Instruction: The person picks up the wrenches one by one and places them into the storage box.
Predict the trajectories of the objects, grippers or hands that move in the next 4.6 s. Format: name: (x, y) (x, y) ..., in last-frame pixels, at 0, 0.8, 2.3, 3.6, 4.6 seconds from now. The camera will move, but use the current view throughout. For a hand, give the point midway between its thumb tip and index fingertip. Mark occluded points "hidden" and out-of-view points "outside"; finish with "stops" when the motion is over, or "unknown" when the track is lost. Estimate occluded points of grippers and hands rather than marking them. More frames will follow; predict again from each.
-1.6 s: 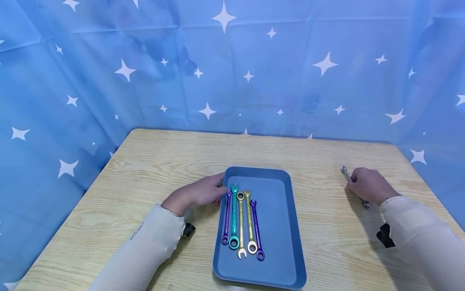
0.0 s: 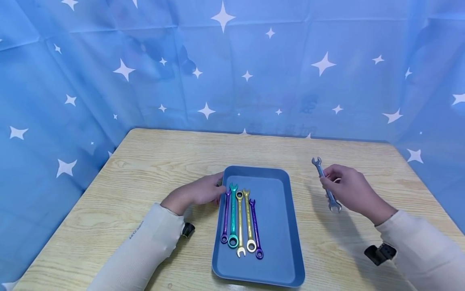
silver open-end wrench: (326, 184) (309, 193) (265, 209) (262, 215) (262, 216)
right hand: (326, 179) (309, 188) (270, 206) (266, 212) (264, 212)

